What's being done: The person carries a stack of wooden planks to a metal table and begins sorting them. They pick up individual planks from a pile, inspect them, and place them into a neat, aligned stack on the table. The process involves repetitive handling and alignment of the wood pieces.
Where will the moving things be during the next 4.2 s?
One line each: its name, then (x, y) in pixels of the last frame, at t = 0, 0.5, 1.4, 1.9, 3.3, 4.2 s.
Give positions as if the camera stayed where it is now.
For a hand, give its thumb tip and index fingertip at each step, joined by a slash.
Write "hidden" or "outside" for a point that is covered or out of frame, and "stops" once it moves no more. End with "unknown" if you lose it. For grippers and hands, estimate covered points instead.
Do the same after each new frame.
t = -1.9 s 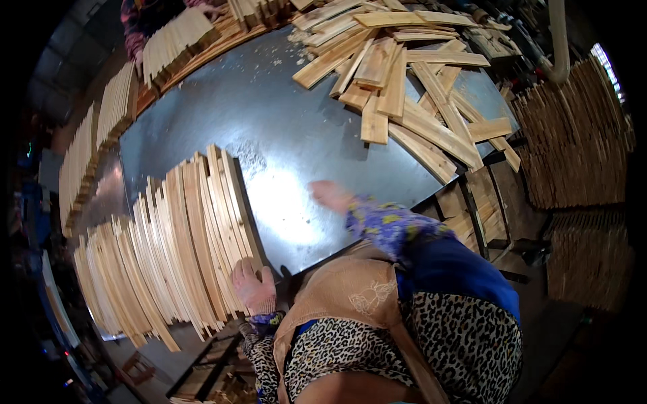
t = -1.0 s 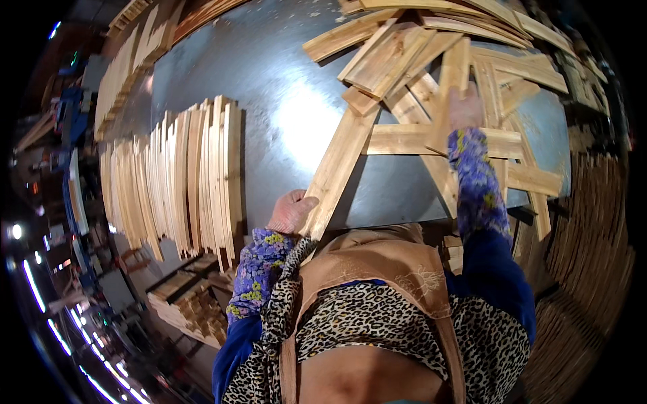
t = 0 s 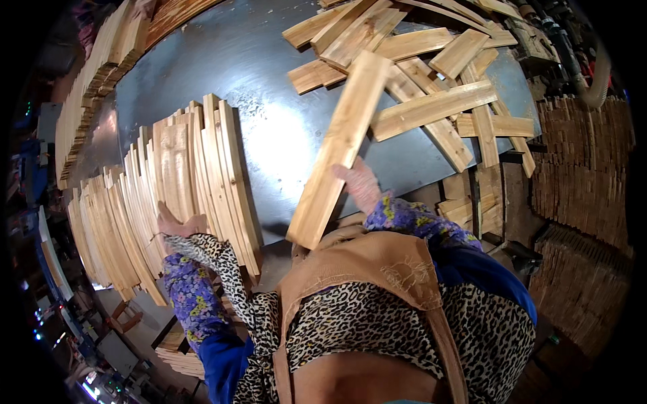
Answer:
pale wooden plank: (177, 170) (183, 176) (184, 211) (184, 211) (184, 211) (188, 200)
pale wooden plank: (342, 146) (250, 156) hidden hidden hidden hidden
pale wooden plank: (433, 109) (433, 109) (422, 102) (329, 131) (282, 167) (267, 195)
knotty wooden plank: (460, 53) (460, 53) (460, 53) (456, 49) (326, 106) (267, 155)
left hand: (193, 218)/(159, 204) (204, 221)/(169, 207) (320, 149)/(301, 121) (319, 181)/(311, 168) (296, 211)/(276, 209) (194, 232)/(177, 228)
right hand: (335, 162)/(336, 155) (258, 182)/(262, 173) (417, 106)/(428, 103) (453, 61)/(444, 62) (335, 102)/(323, 102) (270, 171)/(274, 164)

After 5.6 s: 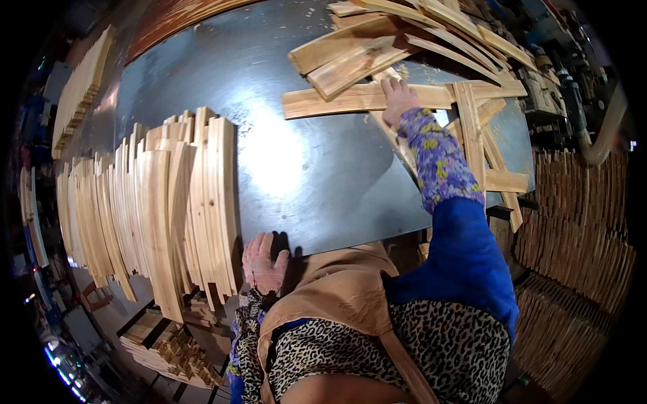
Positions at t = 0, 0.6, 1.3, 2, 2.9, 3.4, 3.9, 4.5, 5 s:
wooden plank with dark band: (374, 98) (321, 165) (231, 192) (219, 225) (283, 189) (239, 172) (247, 186) hidden hidden
tan wooden plank: (396, 141) (392, 131) (355, 171) (267, 167) (253, 174) hidden hidden hidden hidden
pale wooden plank: (418, 122) (418, 122) (418, 122) (418, 122) (418, 122) (418, 122) (413, 107) (324, 189) (244, 192)
pale wooden plank: (470, 136) (470, 136) (470, 136) (470, 136) (470, 136) (470, 136) (470, 136) (475, 140) (458, 160)
left hand: (284, 253)/(270, 234) (324, 179)/(321, 174) (242, 231)/(220, 218) (242, 264)/(253, 233) (288, 246)/(278, 230) (251, 254)/(247, 240) (321, 209)/(310, 190) (318, 217)/(305, 215) (250, 231)/(225, 217)
right hand: (383, 110)/(380, 81) (404, 175)/(415, 146) (370, 180)/(365, 179) (280, 194)/(283, 180) (292, 175)/(284, 177) (251, 218)/(249, 210) (411, 139)/(422, 117) (451, 170)/(463, 158) (462, 166)/(447, 159)

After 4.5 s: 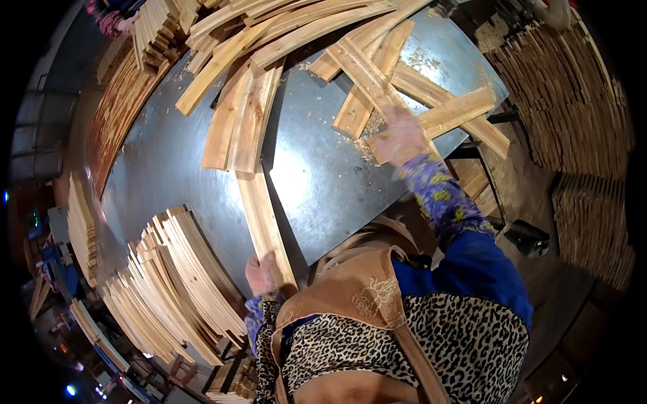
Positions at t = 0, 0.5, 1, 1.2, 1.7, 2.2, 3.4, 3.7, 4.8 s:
pale wooden plank: (265, 227) (217, 255) (217, 255) hidden hidden hidden hidden hidden hidden
pale wooden plank: (382, 96) (358, 139) (237, 221) (209, 253) (202, 265) hidden hidden hidden hidden
tan wooden plank: (443, 119) (443, 119) (443, 119) (436, 120) (366, 133) (202, 244) hidden hidden hidden
pale wooden plank: (433, 95) (433, 95) (433, 95) (433, 95) (433, 95) (408, 74) (187, 244) stops
streaked wooden plank: (255, 116) (255, 116) (255, 116) (255, 116) (255, 116) (255, 116) (264, 142) (317, 122) (223, 189)
tan wooden plank: (226, 116) (226, 116) (226, 116) (226, 116) (226, 116) (226, 116) (238, 137) (297, 132) (329, 162)
left hand: (271, 253)/(264, 253) (236, 281)/(213, 280) (258, 268)/(243, 268) (235, 282)/(213, 275) (310, 193)/(292, 173) (227, 273)/(207, 271) (234, 281)/(211, 275) (233, 283)/(210, 277) (234, 230)/(229, 229)
right hand: (374, 143)/(384, 121) (372, 139)/(356, 138) (319, 190)/(320, 179) (415, 134)/(425, 132) (359, 158)/(366, 142) (448, 114)/(457, 82) (233, 153)/(241, 139) (321, 191)/(326, 178) (212, 140)/(213, 140)

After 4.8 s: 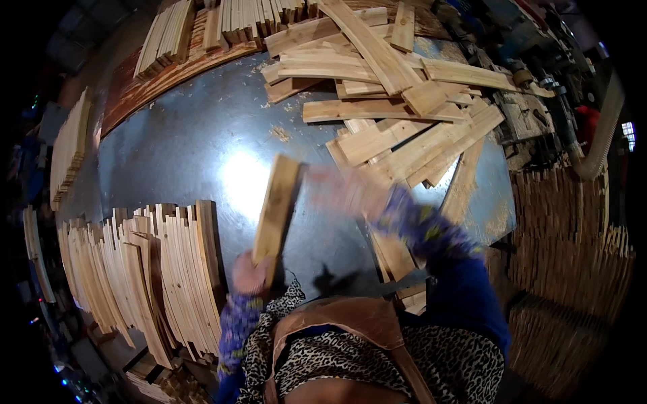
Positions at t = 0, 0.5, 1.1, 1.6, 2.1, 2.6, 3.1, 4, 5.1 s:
pale wooden plank: (142, 305) (142, 305) (142, 305) (142, 305) (142, 305) (142, 305) (142, 305) (142, 305) (139, 289)
streaked wooden plank: (275, 214) (215, 256) (215, 256) (215, 256) hidden hidden hidden hidden hidden
tan wooden plank: (339, 71) (326, 72) (297, 162) (269, 201) (223, 260) (219, 270) hidden hidden hidden
pale wooden plank: (372, 48) (345, 56) (324, 138) (326, 157) (322, 150) (278, 240) (225, 263) hidden hidden
pale wooden plank: hidden hidden (349, 181) (349, 181) (349, 181) (351, 173) (265, 248) (246, 268) (239, 265)
left hand: (267, 258)/(257, 254) (230, 314)/(198, 305) (230, 302)/(199, 296) (229, 298)/(206, 294) (235, 302)/(211, 290) (278, 266)/(279, 260) (241, 313)/(232, 309) (219, 326)/(203, 321) (150, 322)/(126, 311)
right hand: (317, 170)/(305, 167) (354, 53)/(377, 40) (374, 199)/(381, 169) (281, 234)/(284, 223) (348, 181)/(347, 160) (327, 202)/(329, 210) (266, 289)/(276, 263) (209, 194)/(215, 176) (241, 251)/(245, 223)

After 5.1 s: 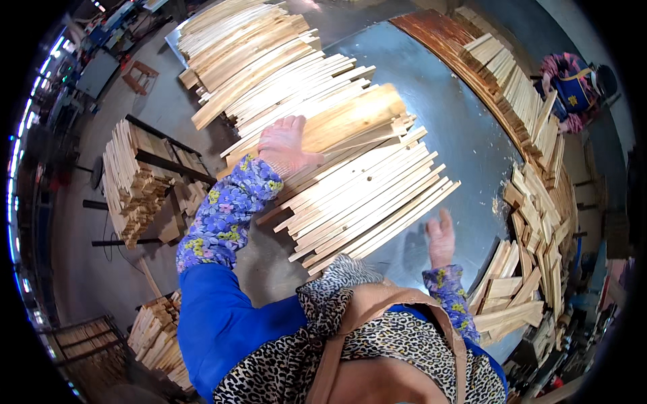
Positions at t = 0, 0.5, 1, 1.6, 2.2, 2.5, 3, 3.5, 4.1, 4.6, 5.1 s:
pale wooden plank: (318, 126) (325, 147) hidden hidden hidden hidden hidden hidden hidden hidden hidden
pale wooden plank: (406, 220) (395, 221) (397, 221) (393, 224) (405, 218) (405, 218) (405, 218) (405, 218) hidden hidden hidden
bundle of wooden planks: hidden hidden hidden hidden (324, 176) (324, 175) (331, 165) (326, 166) (291, 101) (346, 11) (367, 0)
long wooden plank: hidden hidden hidden hidden hidden hidden (343, 193) (348, 207) (351, 194) (374, 187) (374, 187)
left hand: (318, 154)/(304, 117) (307, 167)/(297, 138) (333, 214)/(326, 165) (305, 212)/(299, 161) (299, 206)/(302, 174) (297, 204)/(298, 172) (292, 197)/(293, 177) (291, 191)/(295, 177) (264, 127)/(281, 128) (336, 32)/(333, 34) (360, 18)/(353, 13)
right hand: (433, 218)/(444, 209) (377, 220)/(396, 223) (374, 219)/(394, 220) (381, 220)/(400, 217) (371, 218)/(390, 220) (359, 189)/(380, 202) (338, 182)/(372, 188) (343, 188)/(378, 197) (350, 190)/(368, 193) (341, 204)/(379, 222) (342, 257)/(371, 256)

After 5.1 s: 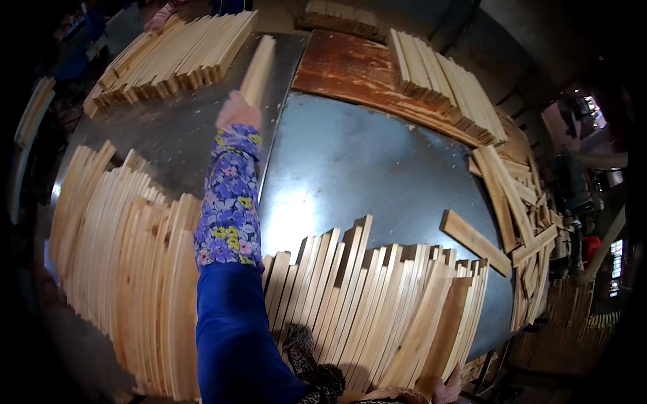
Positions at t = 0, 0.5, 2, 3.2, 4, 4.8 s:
bundle of wooden planks: (257, 76) (226, 83) stops
long wooden plank: (445, 333) (438, 343) (443, 374) hidden hidden hidden
long pale wooden plank: hidden hidden hidden hidden (390, 367) outside
left hand: (252, 109)/(236, 104) (331, 157)/(318, 124) outside outside outside outside
right hand: (435, 376)/(455, 359) (429, 374)/(448, 353) (451, 380)/(446, 370) (246, 390)/(246, 375) (294, 397)/(289, 366) (444, 345)/(448, 324)

